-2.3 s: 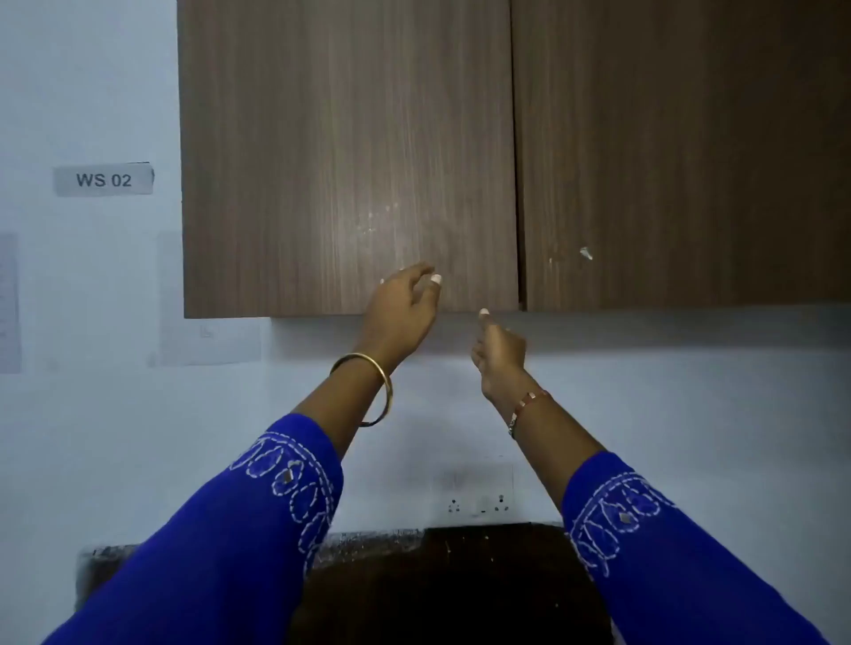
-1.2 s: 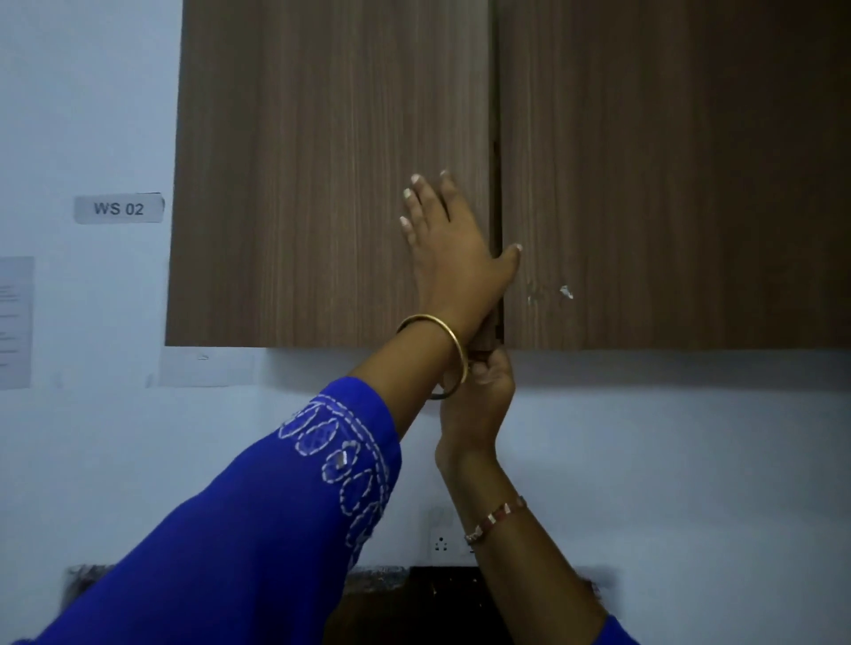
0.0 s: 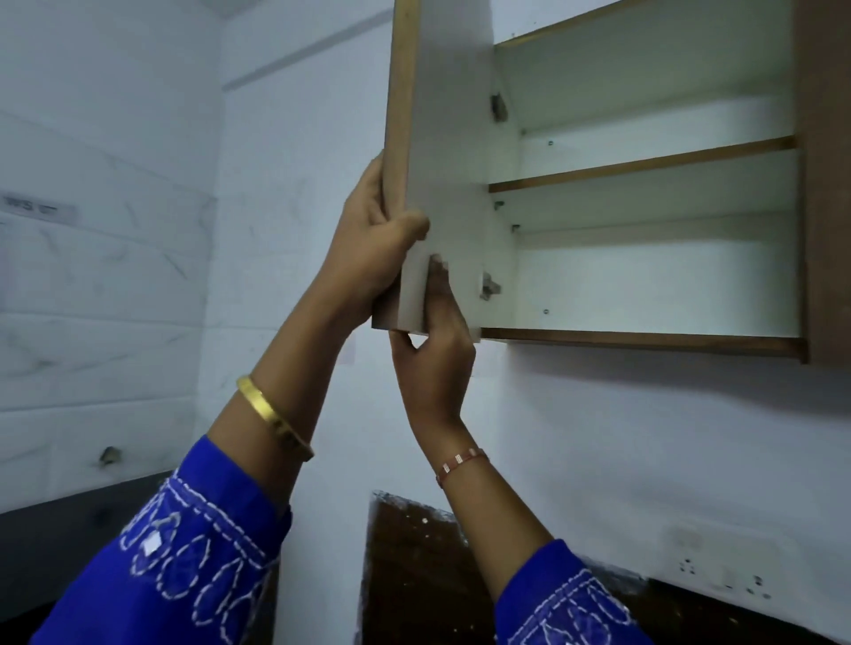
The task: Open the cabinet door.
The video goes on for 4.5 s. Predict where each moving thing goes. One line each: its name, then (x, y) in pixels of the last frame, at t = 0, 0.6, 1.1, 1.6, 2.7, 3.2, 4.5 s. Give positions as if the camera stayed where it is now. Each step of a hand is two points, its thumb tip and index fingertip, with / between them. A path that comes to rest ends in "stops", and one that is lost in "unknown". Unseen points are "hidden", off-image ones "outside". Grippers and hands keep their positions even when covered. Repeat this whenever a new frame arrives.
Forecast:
wooden cabinet door: (439, 162) (359, 195) (371, 208) (371, 208) hidden hidden hidden
wooden cabinet door with small screw: (826, 180) (826, 180) (826, 180) (826, 180) outside outside hidden
left hand: (419, 225)/(422, 161) (282, 237)/(283, 202) (306, 235)/(275, 153) (604, 282)/(590, 220) (823, 291)/(823, 263) outside unknown
right hand: (394, 302)/(433, 260) (314, 313)/(329, 268) (337, 330)/(370, 284) (590, 344)/(620, 291) outside outside unknown

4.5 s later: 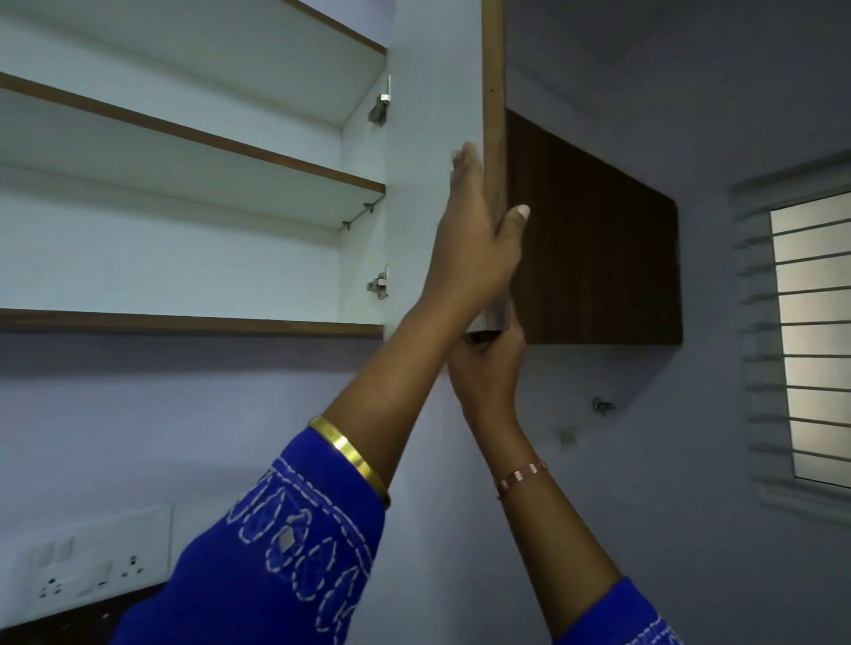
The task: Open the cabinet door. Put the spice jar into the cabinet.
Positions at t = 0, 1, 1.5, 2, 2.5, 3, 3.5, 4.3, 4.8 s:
wooden cabinet door with small screw: (445, 153) (537, 257) outside stops
left hand: (518, 203)/(462, 140) (539, 326)/(528, 287) (287, 401)/(292, 363) outside outside unknown
right hand: (444, 322)/(472, 278) (531, 369)/(509, 367) (276, 434)/(295, 412) outside outside outside unknown

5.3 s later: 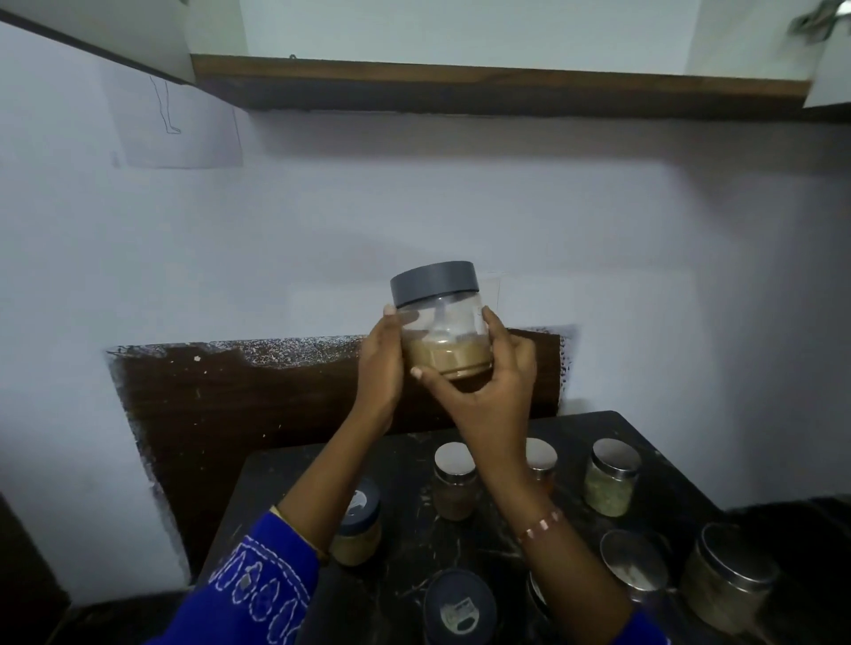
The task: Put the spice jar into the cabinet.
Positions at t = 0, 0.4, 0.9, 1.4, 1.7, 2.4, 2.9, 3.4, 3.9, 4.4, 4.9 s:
grey-lidded garam masala jar: (441, 322) (421, 319) (426, 307) (387, 156) (331, 5) (284, 18) (267, 29) (265, 25) (260, 16) stops
left hand: (394, 300)/(423, 312) (394, 302)/(438, 309) (391, 284)/(432, 289) (337, 122)/(345, 135) outside (274, 33)/(249, 6) (253, 52)/(256, 61) (239, 18)/(250, 16) (292, 136)/(305, 114) (388, 369)/(398, 346) (429, 535)/(434, 512)
right hand: (416, 368)/(486, 306) (447, 353)/(471, 308) (444, 325)/(460, 290) (401, 173)/(426, 139) (343, 30)/outside (294, 36)/(318, 6) (306, 48)/(300, 51) (302, 36)/(299, 23) (332, 154)/(331, 114) (433, 399)/(441, 363) (446, 608)/(465, 541)

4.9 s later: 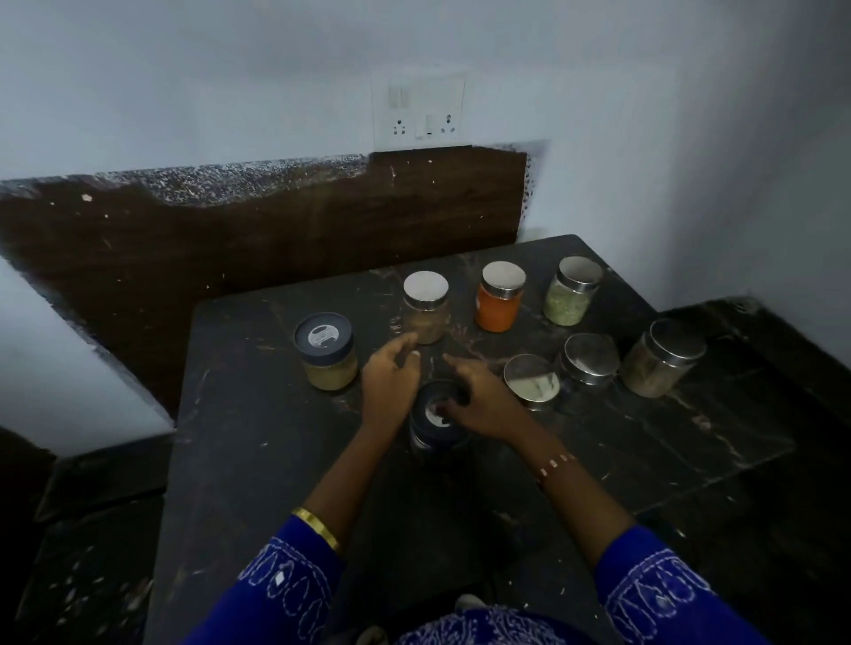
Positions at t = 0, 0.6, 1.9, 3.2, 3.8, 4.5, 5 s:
grey-lidded black pepper jar: (437, 423) (439, 385) (435, 253) outside outside outside outside
left hand: (412, 354)/(414, 333) (412, 362)/(420, 354) (405, 262)/(414, 260) outside outside outside outside
right hand: (434, 409)/(445, 355) (426, 408)/(455, 332) (452, 243)/(433, 245) outside outside outside outside

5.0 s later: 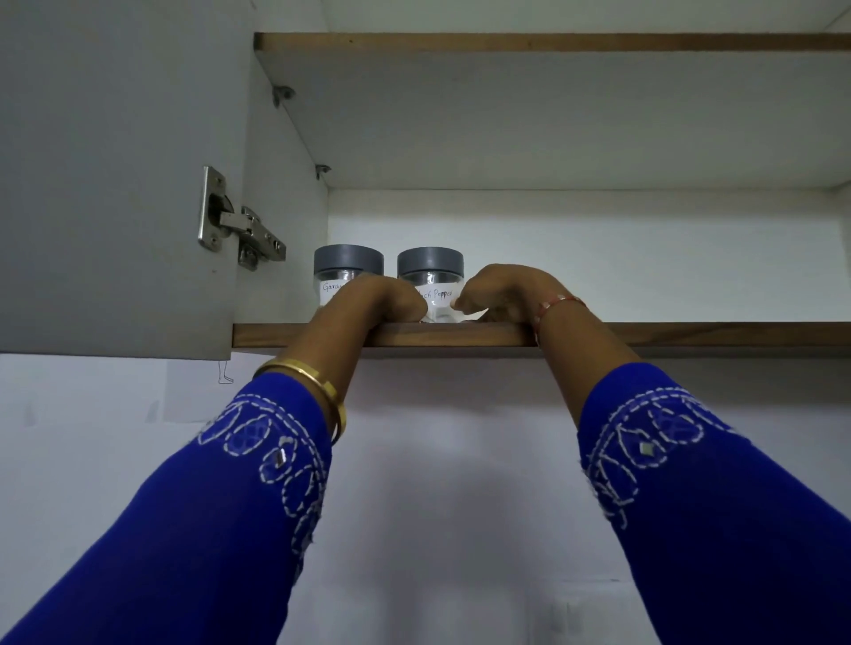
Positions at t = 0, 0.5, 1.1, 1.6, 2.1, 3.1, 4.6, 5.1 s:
left hand: (409, 311)/(414, 317) (401, 290)/(406, 280) (527, 445)/(544, 380) outside unknown
right hand: (456, 306)/(462, 300) (495, 261)/(484, 258) (674, 436)/(648, 370) unknown

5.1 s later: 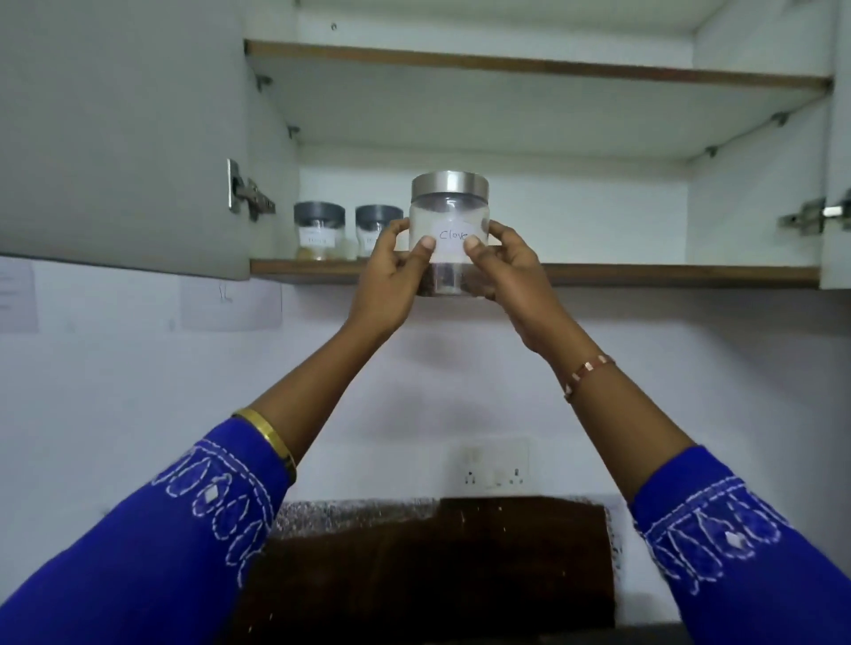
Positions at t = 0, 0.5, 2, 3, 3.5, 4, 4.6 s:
steel-lidded cloves jar: (448, 234) (428, 210) (427, 237) (411, 260) hidden hidden hidden
left hand: (428, 233)/(418, 216) (414, 205)/(407, 192) (409, 248)/(409, 257) (483, 443)/(496, 427) outside outside outside
right hand: (465, 235)/(474, 217) (439, 211)/(449, 196) (455, 243)/(453, 237) (537, 460)/(538, 427) outside outside outside

